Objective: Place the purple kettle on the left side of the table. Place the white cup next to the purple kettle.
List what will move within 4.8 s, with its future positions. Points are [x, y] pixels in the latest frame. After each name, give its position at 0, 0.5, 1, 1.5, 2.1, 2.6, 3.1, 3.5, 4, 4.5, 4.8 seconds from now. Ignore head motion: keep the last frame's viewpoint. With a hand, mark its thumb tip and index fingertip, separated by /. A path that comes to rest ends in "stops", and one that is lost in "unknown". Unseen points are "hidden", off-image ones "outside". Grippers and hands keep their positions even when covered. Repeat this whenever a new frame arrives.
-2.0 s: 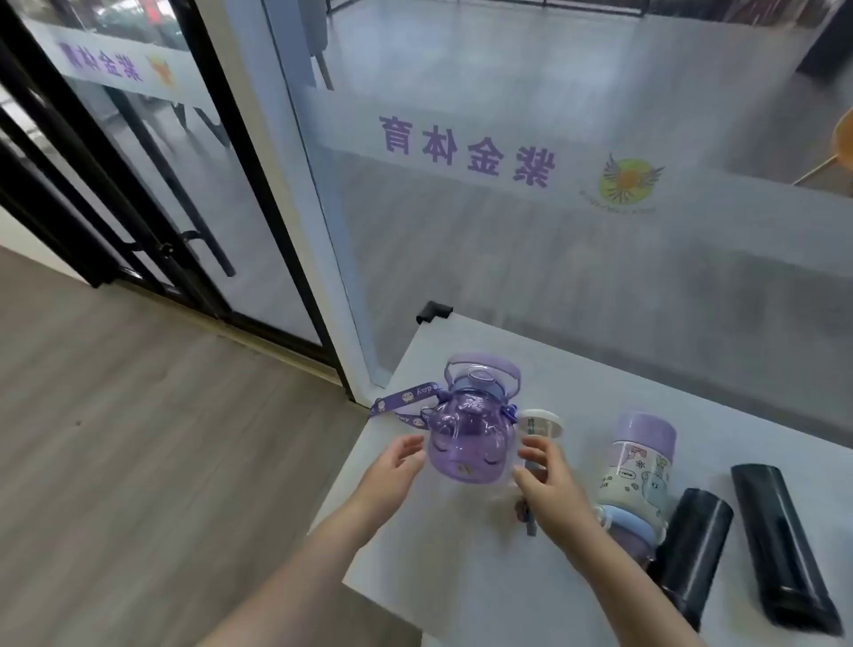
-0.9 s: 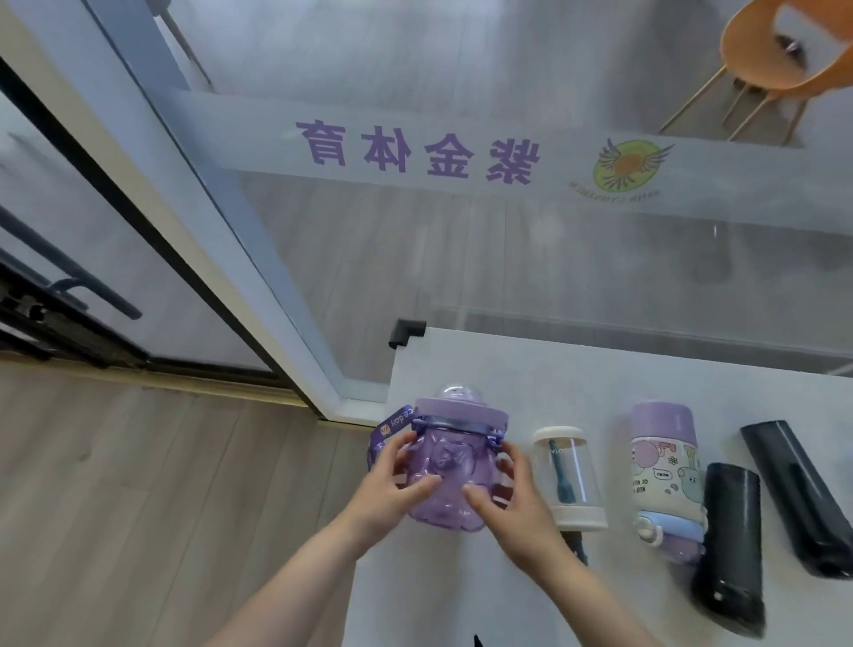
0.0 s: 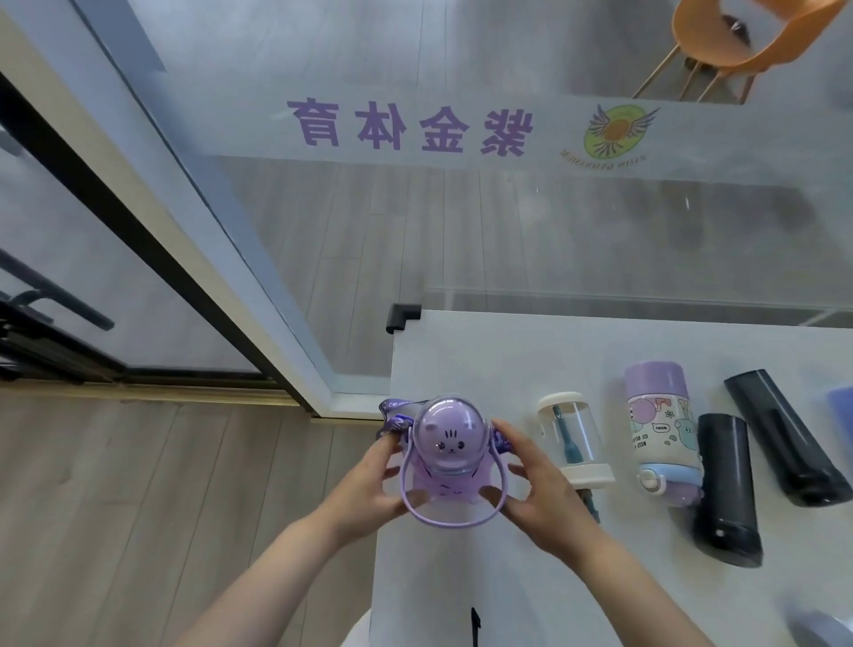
purple kettle with handle and strap: [450, 456] [452, 471] [447, 445] [447, 353] [444, 304] stops
white cup with ring on lid: [574, 440] [574, 440] [574, 440] [574, 440] [574, 440] [574, 440] [574, 440] [574, 440] [595, 449] [620, 450] [603, 431]
left hand: [436, 491]/[420, 423] [413, 457]/[418, 442] [417, 439]/[416, 409] [434, 344]/[415, 327] [430, 298]/[413, 285] [434, 308]/[411, 288] [444, 395]/[435, 375] [525, 481]/[515, 449] [565, 493]/[554, 460] [566, 446]/[586, 445] [542, 421]/[553, 421]
right hand: [478, 488]/[492, 421] [497, 466]/[486, 463] [490, 447]/[481, 439] [482, 343]/[477, 339] [476, 285]/[467, 284] [478, 302]/[483, 276] [564, 418]/[570, 389] [603, 495]/[620, 462] [596, 505]/[611, 470] [606, 492]/[622, 418] [582, 459]/[602, 393]

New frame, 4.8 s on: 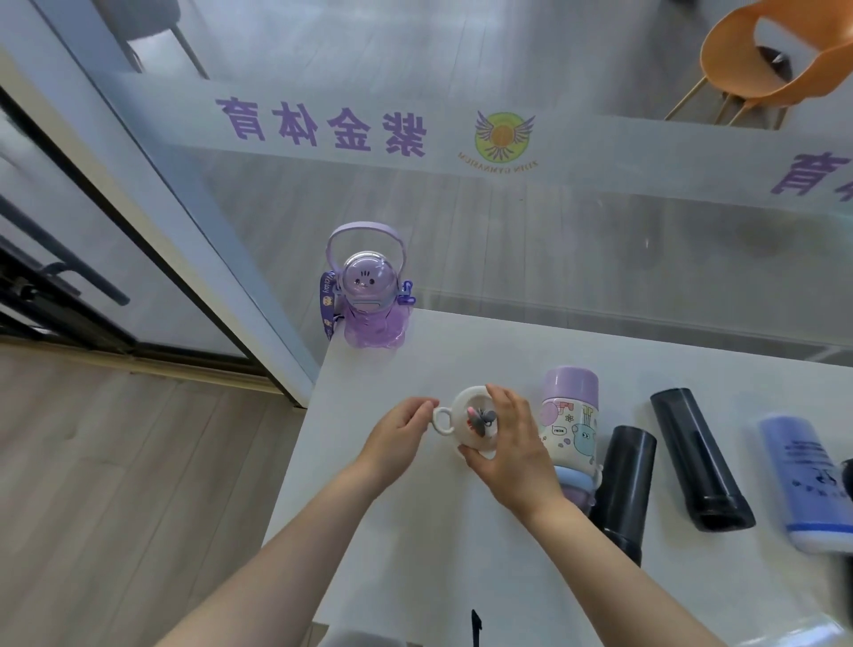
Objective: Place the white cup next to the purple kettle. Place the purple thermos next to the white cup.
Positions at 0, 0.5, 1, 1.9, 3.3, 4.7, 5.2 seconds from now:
white cup with ring on lid: [475, 418] [454, 333] [442, 300] [450, 303] stops
purple cartoon thermos: [569, 432] [569, 432] [569, 432] [569, 432] [562, 455] [525, 428] [518, 345]
left hand: [429, 405]/[443, 408] [414, 495]/[398, 424] [415, 501]/[398, 423] [416, 480]/[398, 424] [542, 517]/[539, 500] [442, 495]/[425, 437] [436, 525]/[419, 439]
right hand: [461, 446]/[490, 386] [442, 352]/[472, 306] [433, 313]/[459, 274] [436, 320]/[480, 276] [558, 506]/[581, 472] [522, 442]/[549, 382] [516, 347]/[544, 292]

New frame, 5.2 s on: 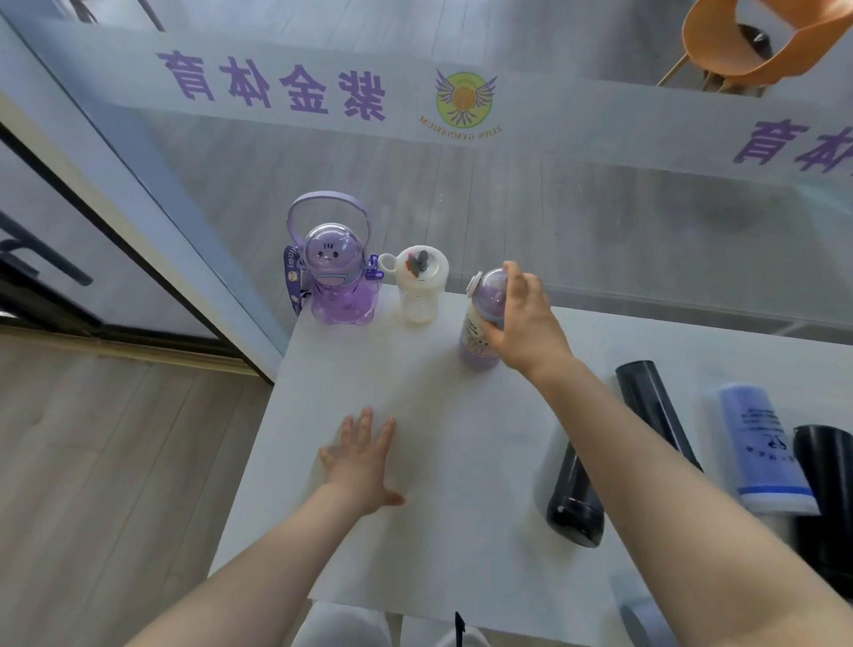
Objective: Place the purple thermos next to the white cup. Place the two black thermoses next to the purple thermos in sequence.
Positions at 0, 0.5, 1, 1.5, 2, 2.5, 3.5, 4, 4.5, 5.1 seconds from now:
purple cartoon thermos: [485, 319] [481, 282] stops
black tapered thermos: [580, 494] [580, 494] [580, 494] [580, 494] [580, 494] [618, 475] [629, 376] [588, 297] [567, 274] [559, 279]
left hand: [403, 498]/[388, 414] [401, 498]/[387, 415] [402, 496]/[387, 414] [395, 478]/[385, 417] [478, 509]/[482, 451] [524, 524]/[523, 459] [534, 532]/[516, 440] stops
right hand: [481, 320]/[510, 264] [478, 280]/[499, 227] [470, 277]/[500, 223] [535, 389]/[555, 350] [616, 519]/[578, 460] [590, 534]/[577, 469] [597, 397]/[609, 370] [571, 313]/[582, 288] [554, 288]/[566, 267] [607, 369]/[608, 335]

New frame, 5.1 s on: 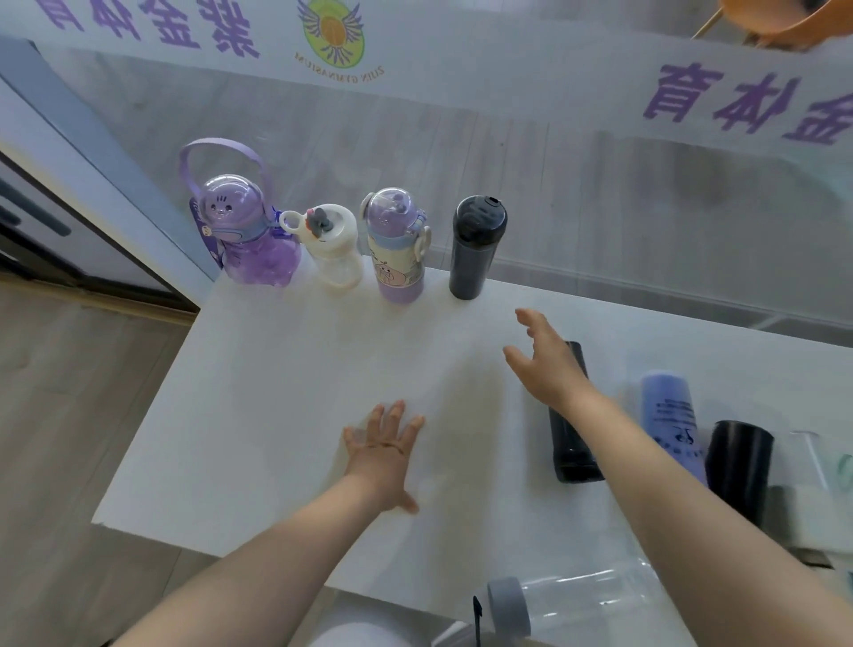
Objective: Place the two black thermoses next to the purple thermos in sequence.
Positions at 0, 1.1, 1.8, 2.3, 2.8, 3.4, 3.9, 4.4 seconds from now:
black tapered thermos: [572, 427] [583, 414] [594, 407] [569, 394] [558, 377] [550, 364] [546, 298] [540, 256]
left hand: [415, 505]/[416, 413] [442, 520]/[436, 443] [443, 520]/[436, 444] [441, 521]/[436, 444] [423, 485]/[413, 412] [412, 476]/[401, 399] stops
right hand: [506, 346]/[518, 311] [580, 472]/[623, 435] [608, 437]/[623, 377] [552, 413]/[565, 362] [532, 391]/[594, 336] [513, 393]/[547, 373] [514, 328]/[543, 307] [511, 286]/[538, 270]

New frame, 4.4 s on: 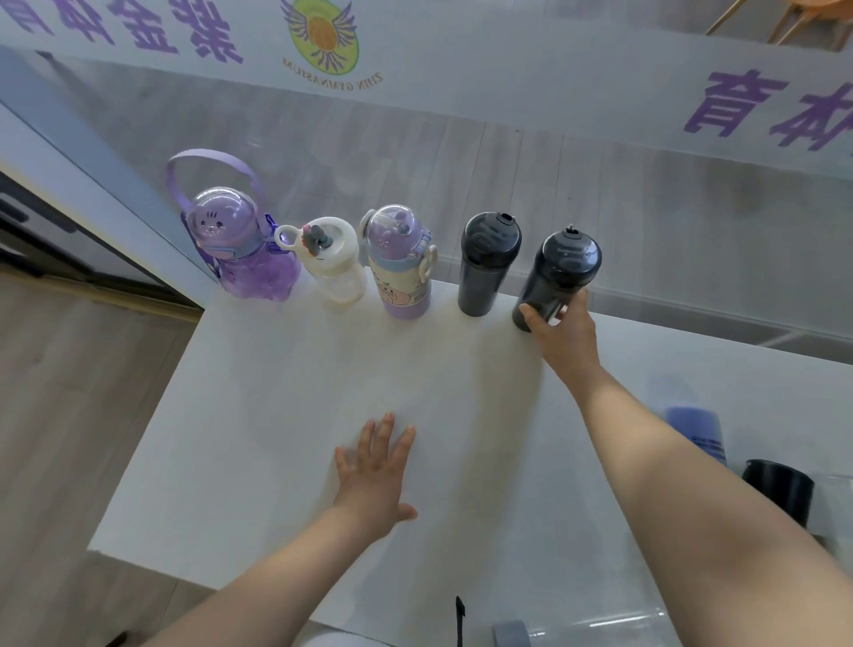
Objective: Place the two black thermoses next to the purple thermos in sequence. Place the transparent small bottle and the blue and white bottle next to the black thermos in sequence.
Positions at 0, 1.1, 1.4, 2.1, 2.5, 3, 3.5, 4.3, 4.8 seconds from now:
transparent bottle with grey cap: [584, 635] [584, 635] [584, 635] [562, 631] [615, 573] [656, 536] [645, 380] [616, 291] [615, 299]
left hand: [415, 507]/[405, 425] [415, 505]/[406, 424] [418, 503]/[411, 433] [416, 562]/[429, 490] [415, 564]/[429, 489] [464, 514]/[464, 431] [475, 516]/[469, 425] stops
right hand: [524, 308]/[554, 291] [569, 470]/[590, 438] [613, 565]/[590, 528] outside/[567, 590] [570, 607]/[629, 578] [597, 538]/[624, 513] [600, 400]/[643, 373] [576, 322]/[612, 305] [630, 388]/[658, 350]

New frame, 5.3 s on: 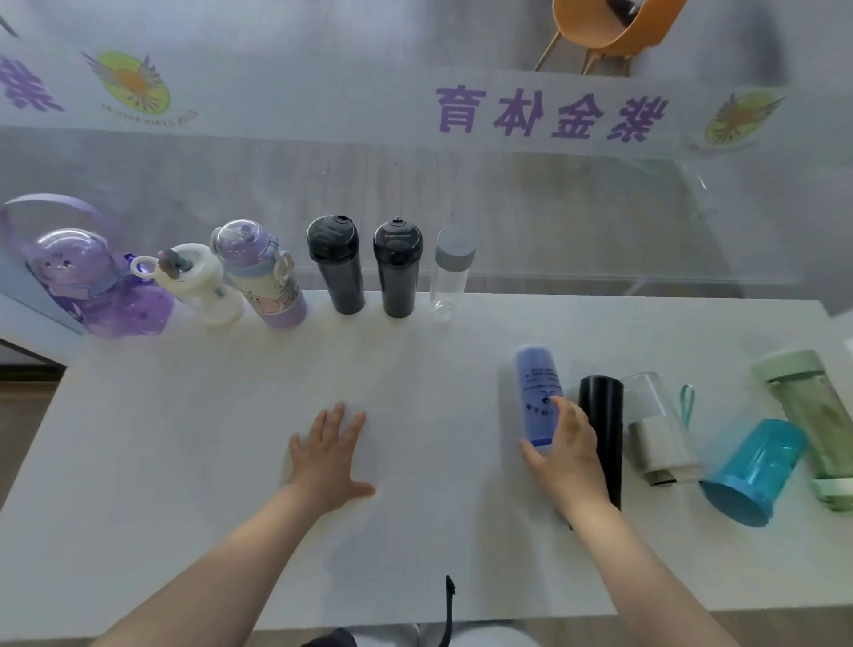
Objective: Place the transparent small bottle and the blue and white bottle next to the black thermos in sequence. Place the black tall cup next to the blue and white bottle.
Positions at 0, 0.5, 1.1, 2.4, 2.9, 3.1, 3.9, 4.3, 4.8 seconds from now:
blue and white bottle: [540, 398] [531, 405] [529, 371] [500, 267] stops
tall black cylindrical cup: [601, 440] [601, 440] [601, 440] [601, 440] [601, 440] [601, 440] [601, 440] [636, 456] [669, 458]
left hand: [374, 484]/[356, 408] [375, 485]/[357, 409] [375, 485]/[357, 409] [373, 483]/[356, 407] [374, 483]/[356, 407] [374, 484]/[357, 407] [437, 487]/[425, 421] [517, 502]/[498, 437] [608, 525]/[588, 457]
right hand: [523, 442]/[555, 398] [510, 452]/[557, 409] [523, 383]/[562, 337] [485, 269]/[524, 229] [484, 268]/[524, 227] [487, 269]/[531, 229] [587, 460]/[590, 422] [608, 480]/[565, 434] [600, 472]/[567, 436]

